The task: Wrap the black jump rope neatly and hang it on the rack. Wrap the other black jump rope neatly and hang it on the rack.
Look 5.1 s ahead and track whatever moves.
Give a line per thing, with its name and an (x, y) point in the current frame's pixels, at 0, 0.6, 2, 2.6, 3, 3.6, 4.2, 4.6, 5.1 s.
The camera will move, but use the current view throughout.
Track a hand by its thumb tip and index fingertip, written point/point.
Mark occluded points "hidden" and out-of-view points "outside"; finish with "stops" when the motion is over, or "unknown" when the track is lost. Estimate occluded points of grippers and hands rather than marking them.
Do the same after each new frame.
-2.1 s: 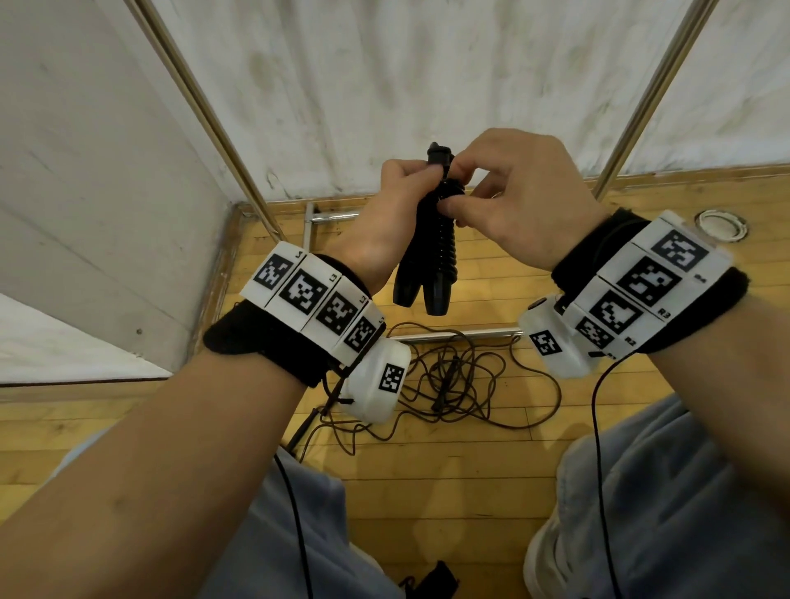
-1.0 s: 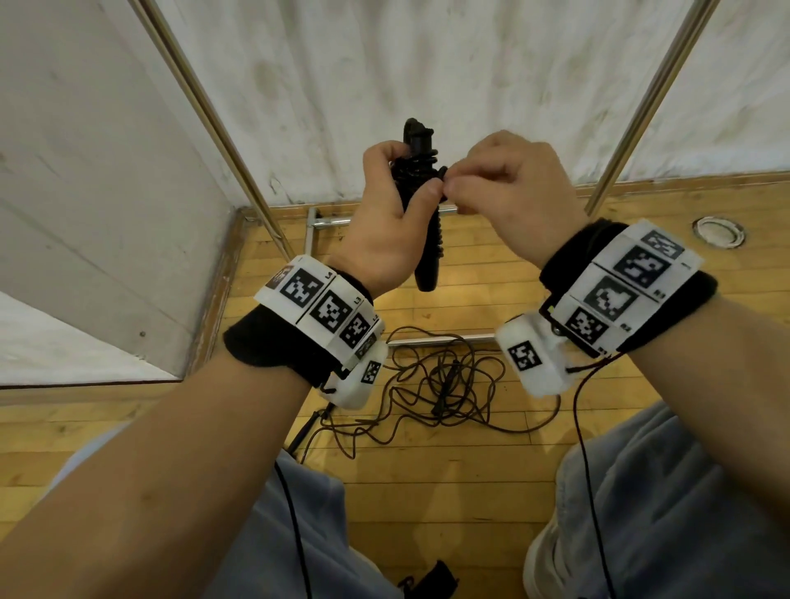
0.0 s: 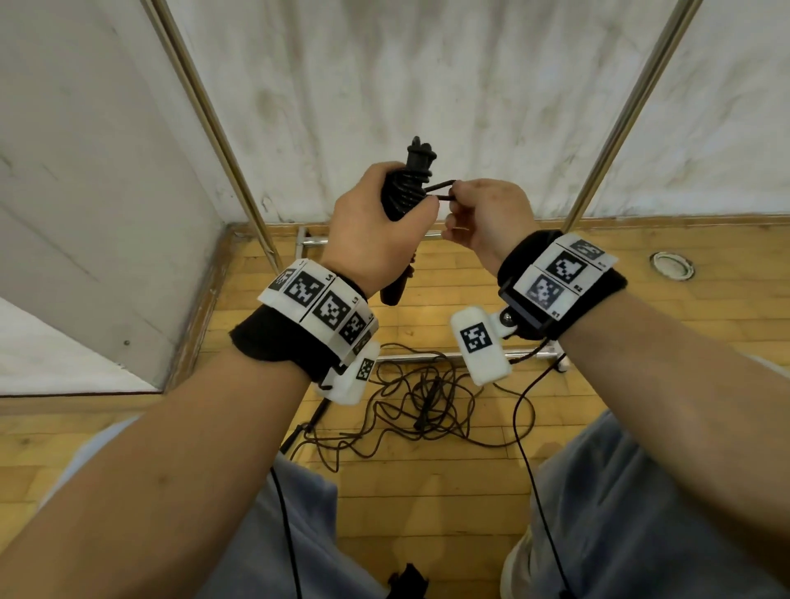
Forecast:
black jump rope: (402, 207) (378, 208) outside outside outside outside hidden hidden hidden
left hand: (425, 194)/(412, 167) (403, 180)/(378, 175) outside unknown
right hand: (452, 188)/(448, 195) (420, 201)/(403, 203) outside unknown

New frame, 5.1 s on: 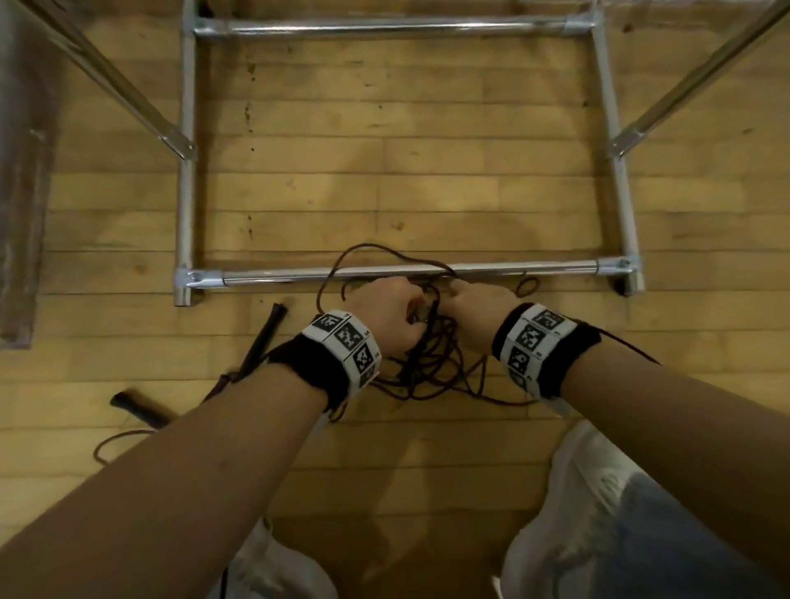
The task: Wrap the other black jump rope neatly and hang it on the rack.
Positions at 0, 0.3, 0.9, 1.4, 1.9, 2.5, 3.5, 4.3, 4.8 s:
black jump rope with brownish cord: (426, 333) (429, 330) (490, 266) hidden hidden hidden hidden hidden hidden
left hand: (428, 322)/(423, 310) (434, 320)/(425, 302) (455, 98)/outside unknown
right hand: (453, 324)/(445, 319) (432, 292)/(429, 298) unknown

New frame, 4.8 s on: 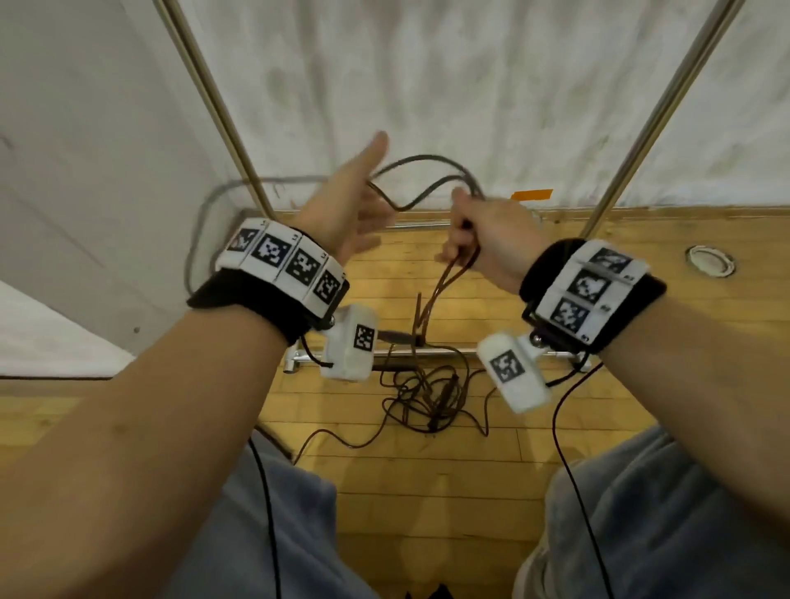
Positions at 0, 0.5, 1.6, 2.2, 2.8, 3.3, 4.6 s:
black jump rope with brownish cord: (454, 253) (457, 249) (357, 253) (441, 260) (395, 237) (427, 268) (417, 242)
left hand: (392, 135)/(388, 188) (464, 278)/(459, 298) (295, 136)/(314, 155) (442, 251)/(441, 278) (353, 104)/(372, 134) (452, 265)/(442, 286) (408, 236)/(419, 237)
right hand: (451, 189)/(456, 218) (546, 93)/(533, 123) (409, 310)/(422, 329) (567, 63)/(525, 78) (378, 330)/(382, 334) (484, 139)/(467, 156) (462, 192)/(491, 229)

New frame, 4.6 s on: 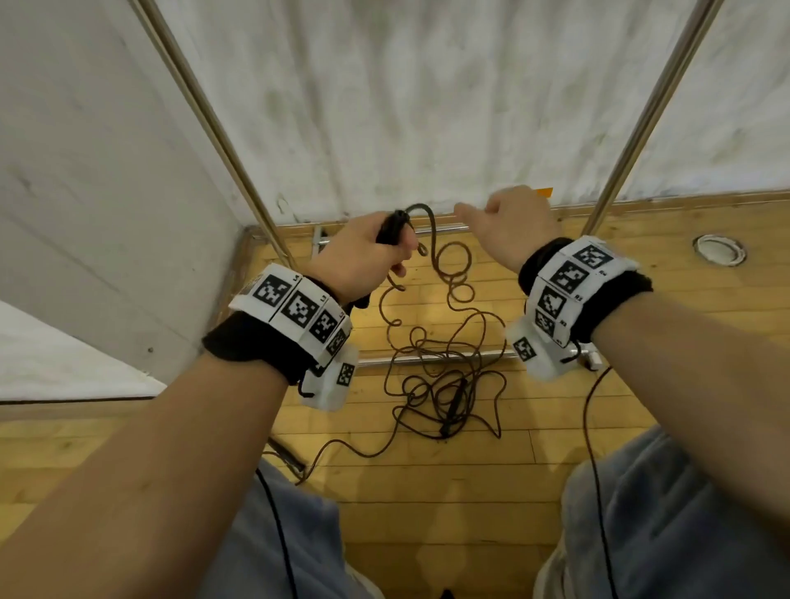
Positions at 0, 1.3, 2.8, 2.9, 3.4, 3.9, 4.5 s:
black jump rope with brownish cord: (413, 253) (390, 196) (387, 236) (395, 234) (429, 256) (410, 208) (380, 212)
left hand: (405, 247)/(415, 248) (381, 187)/(388, 200) (383, 220)/(364, 265) (412, 233)/(383, 276) (405, 277)/(418, 269) (410, 228)/(410, 228) (378, 213)/(356, 211)
right hand: (456, 201)/(487, 235) (417, 212)/(416, 232) (413, 217)/(427, 236) (419, 207)/(425, 224) (428, 208)/(456, 219) (434, 200)/(435, 213) (378, 249)/(411, 284)

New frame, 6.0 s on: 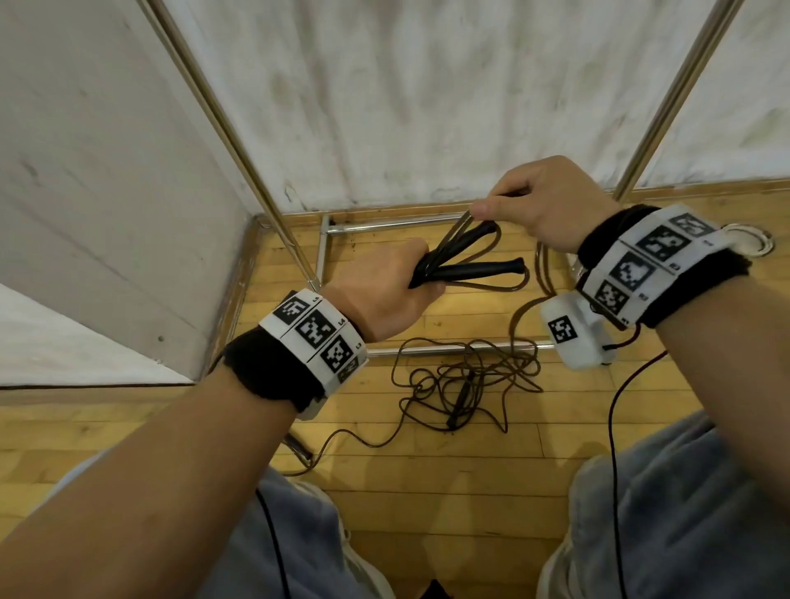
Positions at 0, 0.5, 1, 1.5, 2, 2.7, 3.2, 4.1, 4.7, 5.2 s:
black jump rope with brownish cord: (451, 259) (444, 202) (426, 176) (403, 188) (413, 226) (452, 268) (456, 255) (416, 203) (409, 224) (467, 265)
left hand: (443, 278)/(427, 275) (433, 190)/(414, 218) (419, 162)/(400, 179) (404, 187)/(374, 194) (411, 222)/(397, 230) (433, 276)/(446, 238) (444, 271)/(441, 268) (410, 206)/(390, 201) (398, 235)/(387, 218) (463, 278)/(448, 268)
right hand: (463, 202)/(482, 218) (438, 218)/(441, 253) (414, 222)/(419, 286) (404, 227)/(437, 259) (436, 213)/(443, 228) (431, 237)/(476, 238) (454, 209)/(472, 235) (417, 254)/(414, 265) (440, 226)/(447, 240) (452, 213)/(482, 228)

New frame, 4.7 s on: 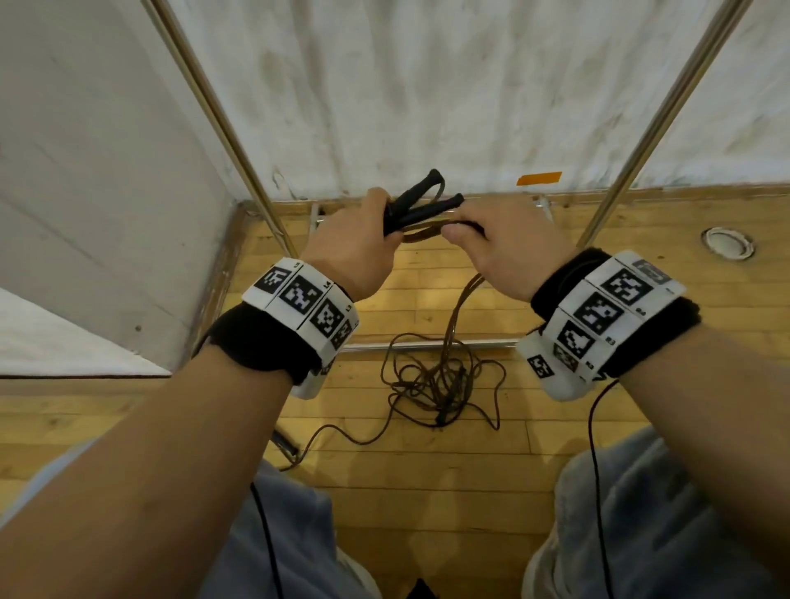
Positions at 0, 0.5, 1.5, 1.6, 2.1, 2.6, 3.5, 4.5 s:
black jump rope with brownish cord: (410, 215) (469, 259) (433, 168) (446, 177) (404, 143) (376, 196) (456, 254) (445, 163)
left hand: (398, 227)/(385, 207) (465, 273)/(449, 262) (428, 163)/(410, 155) (441, 174)/(421, 168) (400, 129)/(383, 136) (380, 207)/(347, 183) (454, 269)/(438, 262) (452, 164)/(437, 164)
right hand: (443, 218)/(449, 233) (457, 204)/(487, 222) (431, 215)/(420, 208) (439, 210)/(432, 200) (410, 206)/(401, 243) (414, 234)/(427, 253) (454, 188)/(468, 215) (465, 203)/(455, 198)

